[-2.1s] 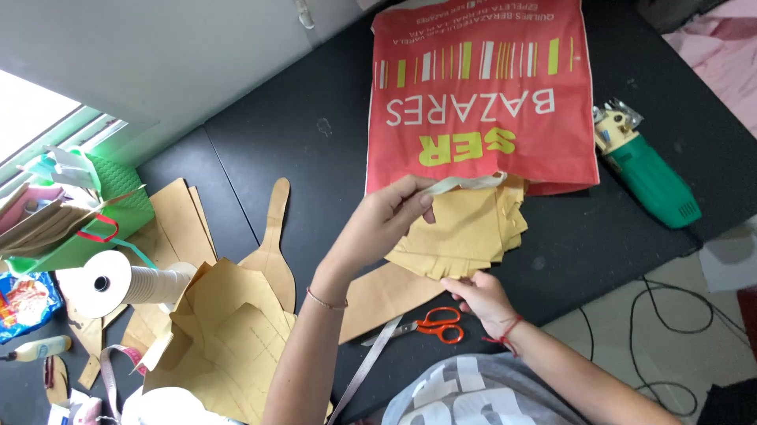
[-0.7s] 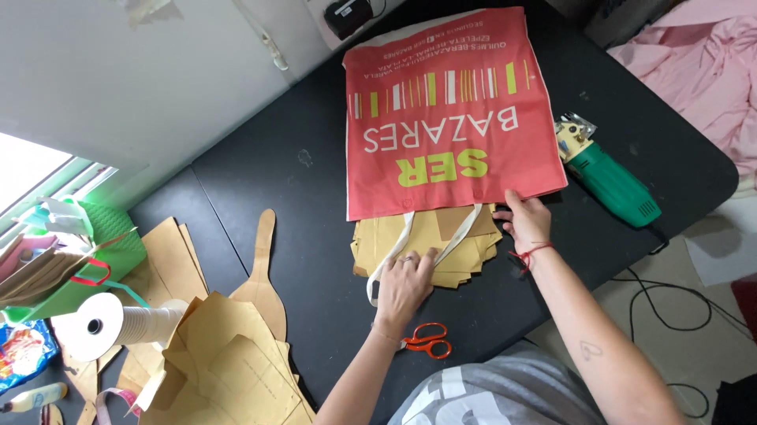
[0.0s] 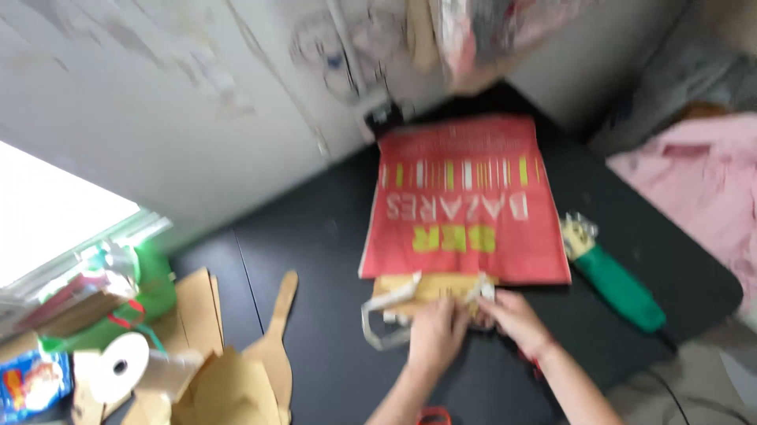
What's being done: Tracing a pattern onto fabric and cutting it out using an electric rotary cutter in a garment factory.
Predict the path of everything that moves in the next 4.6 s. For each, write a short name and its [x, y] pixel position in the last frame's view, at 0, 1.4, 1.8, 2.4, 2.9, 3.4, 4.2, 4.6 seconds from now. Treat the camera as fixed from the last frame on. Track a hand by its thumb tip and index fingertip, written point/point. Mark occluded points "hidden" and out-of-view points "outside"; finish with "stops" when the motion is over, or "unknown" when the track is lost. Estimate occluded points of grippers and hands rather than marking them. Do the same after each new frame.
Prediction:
red tote bag: [461, 203] [542, 85] outside [549, 6] [565, 72] stops
stack of yellow paper patterns: [432, 293] outside outside outside outside hidden hidden hidden
large yellow paper pattern pieces: [231, 396] [231, 396] [231, 396] [231, 396] [231, 396] outside outside [307, 406]
left hand: [462, 311]/[454, 315] outside outside outside [484, 314]/[470, 280] outside outside outside
right hand: [478, 299]/[478, 310] outside outside outside [511, 201]/[490, 193] outside outside [319, 413]/[319, 393]

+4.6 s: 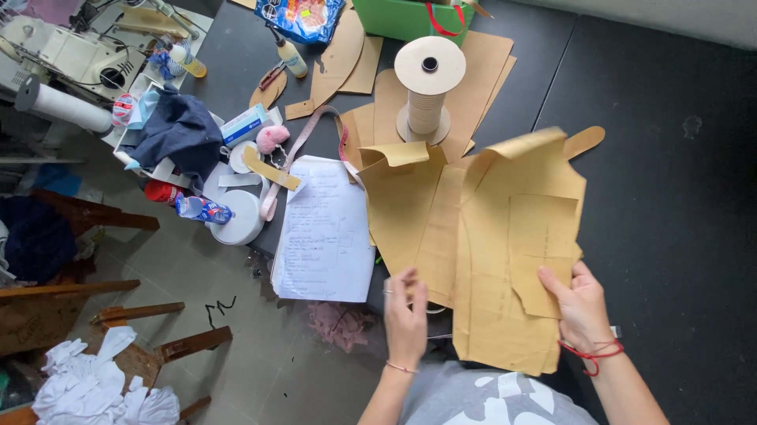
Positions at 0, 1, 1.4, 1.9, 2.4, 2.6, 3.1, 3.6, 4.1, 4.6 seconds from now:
orange-handled scissors: [620, 374] [597, 359] [546, 307] [534, 230] [508, 238] [535, 235] stops
pale measuring tape: [440, 335] [440, 335] [533, 322] [510, 208] [478, 287] [510, 307] stops
large yellow paper pattern pieces: [520, 254] [411, 226] [388, 212] [345, 199] stops
left hand: [419, 284]/[417, 273] [464, 301]/[479, 307] [485, 229]/[468, 196] [489, 250]/[500, 216] [499, 256]/[485, 228] [529, 282]/[512, 250] [605, 419]/[588, 377] outside outside outside
right hand: [542, 273]/[548, 258] [617, 409]/[627, 374] [539, 337]/[569, 344] [510, 262]/[516, 223] outside outside outside outside outside outside

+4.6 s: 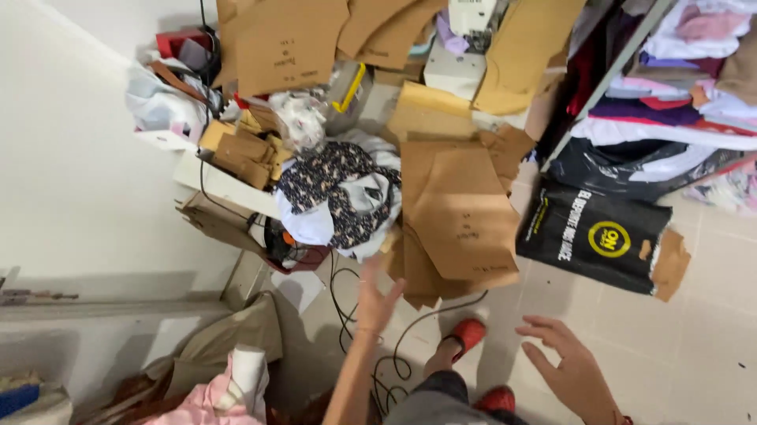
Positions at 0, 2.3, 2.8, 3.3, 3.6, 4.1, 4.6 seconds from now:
navy printed fabric with pale blue reverse: [339, 198] outside outside outside outside outside outside
right hand: [527, 345]/[517, 331] outside outside outside outside outside outside

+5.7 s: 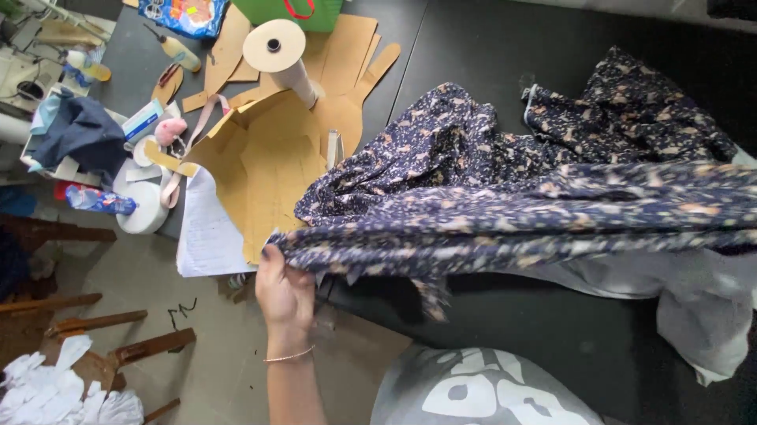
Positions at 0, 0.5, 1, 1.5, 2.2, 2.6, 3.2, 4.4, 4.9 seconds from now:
navy printed fabric with pale blue reverse: [532, 201] [663, 55] [566, 231] [554, 224] [567, 232] [555, 231] [628, 225] [634, 134] outside
left hand: [267, 239]/[283, 237] outside [348, 242]/[363, 223] [408, 291]/[389, 266] [438, 321]/[433, 310] [415, 321]/[402, 304] [451, 225]/[466, 216] [439, 120]/[462, 115] outside

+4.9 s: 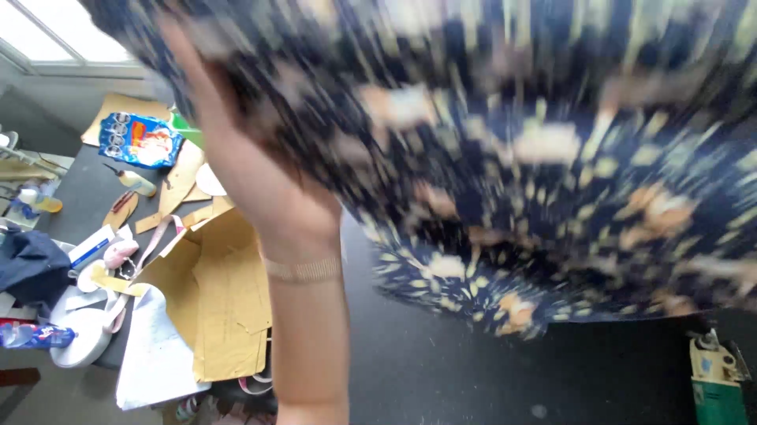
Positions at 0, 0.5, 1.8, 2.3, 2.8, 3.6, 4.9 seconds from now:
navy printed fabric with pale blue reverse: [497, 165] [515, 257] [505, 315] [488, 304] [490, 254] [479, 249] [488, 257]
left hand: [184, 64]/outside [342, 312]/[346, 300] outside outside [353, 297]/[356, 280] [372, 302]/[364, 272] [336, 298]/[349, 281]

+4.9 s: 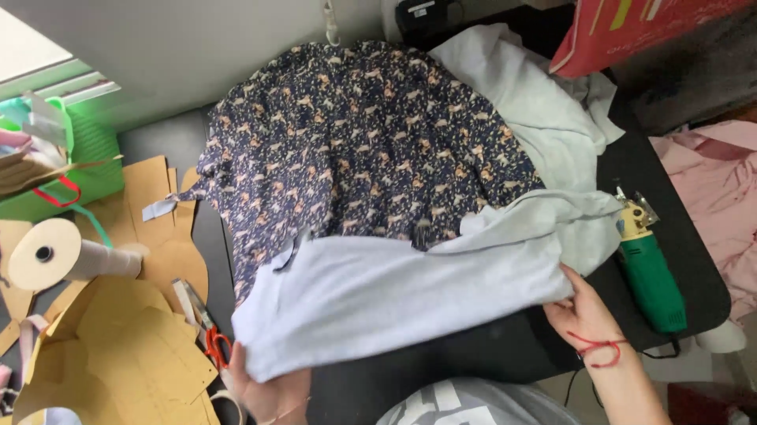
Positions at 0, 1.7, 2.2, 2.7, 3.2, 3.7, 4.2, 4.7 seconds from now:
navy printed fabric with pale blue reverse: [402, 201] [383, 153] [419, 223] [397, 246] [394, 252] [387, 248] [390, 240] [397, 244]
left hand: [239, 337]/[255, 302] [170, 357]/[156, 299] [292, 402]/[267, 394] [275, 378]/[262, 369] [274, 342]/[268, 347] [244, 341]/[239, 349] [302, 330]/[273, 309] [365, 347]/[342, 321]

